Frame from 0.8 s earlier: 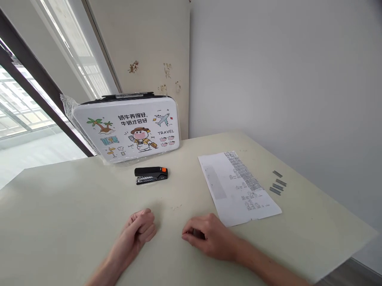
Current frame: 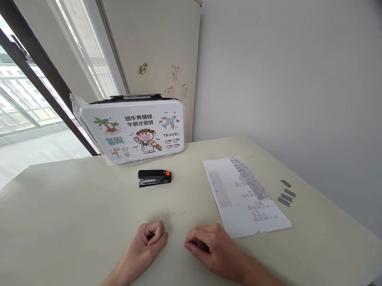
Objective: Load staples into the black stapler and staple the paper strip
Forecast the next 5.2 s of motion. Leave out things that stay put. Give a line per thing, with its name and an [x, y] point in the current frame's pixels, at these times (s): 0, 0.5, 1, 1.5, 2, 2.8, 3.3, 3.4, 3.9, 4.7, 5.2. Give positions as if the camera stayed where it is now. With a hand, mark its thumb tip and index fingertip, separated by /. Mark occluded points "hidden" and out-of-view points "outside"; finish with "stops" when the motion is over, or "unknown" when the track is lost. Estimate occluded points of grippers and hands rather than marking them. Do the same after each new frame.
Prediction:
printed white paper: [243, 195] [243, 195] [241, 197] [206, 231] [152, 255] [156, 254] stops
bunch of staple strips: [287, 192] [287, 192] [287, 192] [287, 192] [287, 192] [227, 181] [192, 175] [181, 178] [177, 182] [175, 185] [175, 185]
left hand: [171, 236]/[148, 242] [169, 241]/[148, 245] [167, 244]/[148, 247] [166, 229]/[155, 246] [173, 239]/[173, 208] [164, 232]/[166, 202] [167, 233]/[171, 206] [167, 233]/[171, 206] [166, 230]/[172, 207] [161, 227]/[169, 212] [161, 228]/[168, 214]
right hand: [188, 247]/[188, 252] [194, 238]/[195, 244] [238, 201]/[233, 182] [205, 249]/[202, 215] [208, 280]/[200, 255] [256, 179]/[263, 172] [188, 176]/[186, 176] [182, 171]/[178, 172] [183, 164]/[180, 167] [187, 189]/[189, 183] [183, 187]/[183, 180]

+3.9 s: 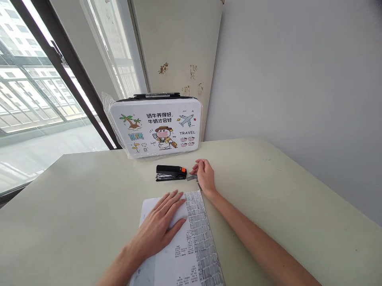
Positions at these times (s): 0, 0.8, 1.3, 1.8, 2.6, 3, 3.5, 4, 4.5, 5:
black stapler: [171, 172] [171, 172] [171, 172] [171, 172] [171, 172] [171, 172] [169, 166] [245, 212] [255, 222] [256, 220]
left hand: [184, 221]/[189, 200] [179, 218]/[186, 205] [179, 218]/[185, 206] [177, 213]/[178, 200] [149, 194]/[151, 195] [162, 202]/[159, 195] [162, 202]/[158, 195] [160, 198]/[155, 191] [155, 194]/[155, 190] [218, 223]/[220, 216]
right hand: [199, 160]/[196, 164] [203, 185]/[204, 179] [198, 183]/[198, 176] [209, 177]/[207, 178] [211, 174]/[209, 179] [185, 175]/[184, 167] [171, 169]/[169, 162] [250, 215]/[239, 204] [273, 211]/[258, 209] [277, 210]/[260, 209]

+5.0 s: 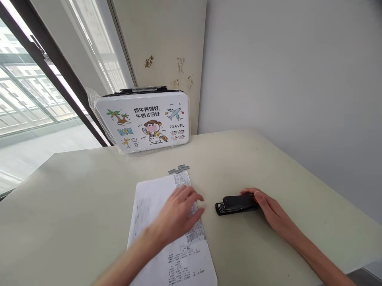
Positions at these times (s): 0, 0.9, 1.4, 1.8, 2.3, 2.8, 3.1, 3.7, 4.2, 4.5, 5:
black stapler: [238, 204] [236, 203] [237, 203] [237, 203] [237, 203] [237, 206] [239, 205] [237, 216] [238, 234] [237, 234] [232, 237]
printed white paper: [169, 230] [169, 230] [169, 230] [169, 230] [169, 230] [169, 230] [169, 230] [169, 230] [174, 234] [177, 236] [181, 237]
single staple strip: [173, 171] [171, 170] [190, 185] [205, 203] [210, 207] [218, 211] hidden hidden hidden hidden hidden
left hand: [201, 207]/[203, 202] [173, 170]/[171, 169] [188, 183]/[191, 183] [209, 205]/[211, 201] [212, 208]/[213, 204] [220, 213]/[216, 211] [228, 206]/[221, 202] outside/[201, 254] unknown
right hand: [255, 193]/[242, 194] [234, 208]/[234, 201] [235, 208]/[234, 201] [235, 207]/[233, 200] [235, 207]/[234, 200] [235, 211]/[234, 202] [237, 208]/[236, 201] [236, 222]/[234, 213] [237, 243]/[235, 231] [238, 243]/[235, 231] [216, 214]/[209, 208]

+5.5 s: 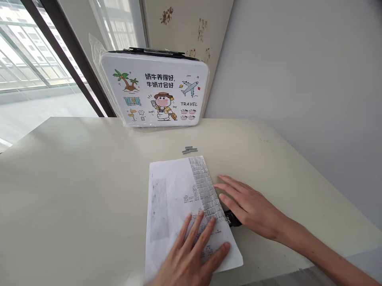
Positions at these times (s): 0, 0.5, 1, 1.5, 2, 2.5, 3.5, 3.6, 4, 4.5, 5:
black stapler: [234, 218] [233, 217] [235, 217] [234, 218] [229, 220] [238, 214] [262, 183] [269, 182] [284, 177] [243, 166] [195, 169]
printed white paper: [187, 211] [187, 211] [187, 211] [187, 211] [187, 211] [187, 211] [187, 208] [204, 212] [267, 191] [273, 184] [273, 184]
left hand: [206, 256]/[230, 245] [205, 256]/[229, 243] [210, 259]/[229, 244] [208, 263]/[229, 244] [208, 258]/[230, 244] [199, 260]/[229, 243] [164, 245]/[178, 213] [182, 248]/[198, 216] [266, 209]/[264, 182] [225, 205]/[231, 205] [168, 177]/[152, 182]
right hand: [221, 196]/[214, 186] [221, 196]/[214, 187] [223, 194]/[216, 185] [222, 195]/[215, 187] [222, 196]/[213, 184] [232, 191]/[219, 182] [263, 187]/[261, 182] [270, 185]/[269, 180] [285, 181]/[283, 174] [243, 169]/[242, 164] [194, 172]/[195, 166]

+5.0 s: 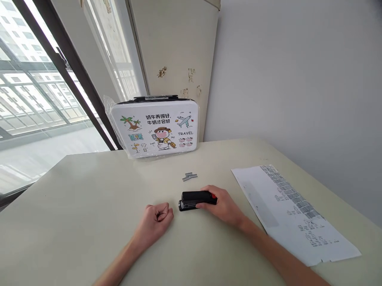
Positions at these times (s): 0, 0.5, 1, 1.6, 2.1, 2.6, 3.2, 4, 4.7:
black stapler: [198, 200] [197, 200] [198, 201] [197, 201] [198, 202] [190, 217] [196, 208] [175, 178] [165, 174]
single staple strip: hidden hidden hidden [173, 203] [173, 200] [163, 204] [160, 205] [154, 212] [159, 209]
left hand: [171, 211]/[156, 217] [171, 206]/[155, 215] [165, 198]/[150, 211] [158, 194]/[147, 209] [155, 191]/[158, 189] [163, 197]/[174, 195] [163, 194]/[168, 192] [161, 200]/[165, 197] [157, 195]/[166, 193]
right hand: [196, 204]/[198, 196] [212, 185]/[204, 192] [213, 186]/[205, 190] [213, 187]/[206, 193] [203, 205]/[200, 199] [195, 224]/[186, 227] [211, 211]/[194, 214] [175, 183]/[177, 174] [165, 191]/[164, 182]

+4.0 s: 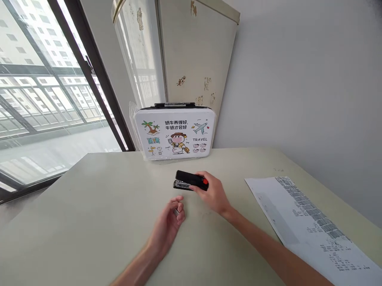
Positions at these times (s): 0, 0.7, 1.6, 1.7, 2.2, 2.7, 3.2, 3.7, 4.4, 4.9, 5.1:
black stapler: [191, 181] [179, 176] stops
printed white paper: [301, 225] [301, 225] [301, 225] [301, 225] [301, 225] [301, 225] [301, 225] [301, 225] [295, 233] [184, 244] [182, 243]
single staple strip: [177, 213] [181, 210] [324, 201] [324, 202] [327, 205] stops
left hand: [180, 202]/[183, 199] [175, 197]/[184, 195] [187, 200]/[194, 200] [187, 199]/[193, 200] [189, 201]/[182, 216] [189, 201]/[184, 212] [189, 202]/[184, 213] [189, 202]/[184, 215] [191, 204]/[187, 220] [211, 248]/[218, 221] [209, 245]/[215, 217]
right hand: [192, 186]/[194, 178] [182, 193]/[182, 185] [329, 202]/[328, 204] [328, 202]/[328, 204] [216, 222]/[214, 226] [211, 227]/[209, 232] [210, 227]/[209, 233] [211, 229]/[209, 234] [270, 233]/[263, 206] [211, 207]/[203, 195] [196, 187]/[191, 177]

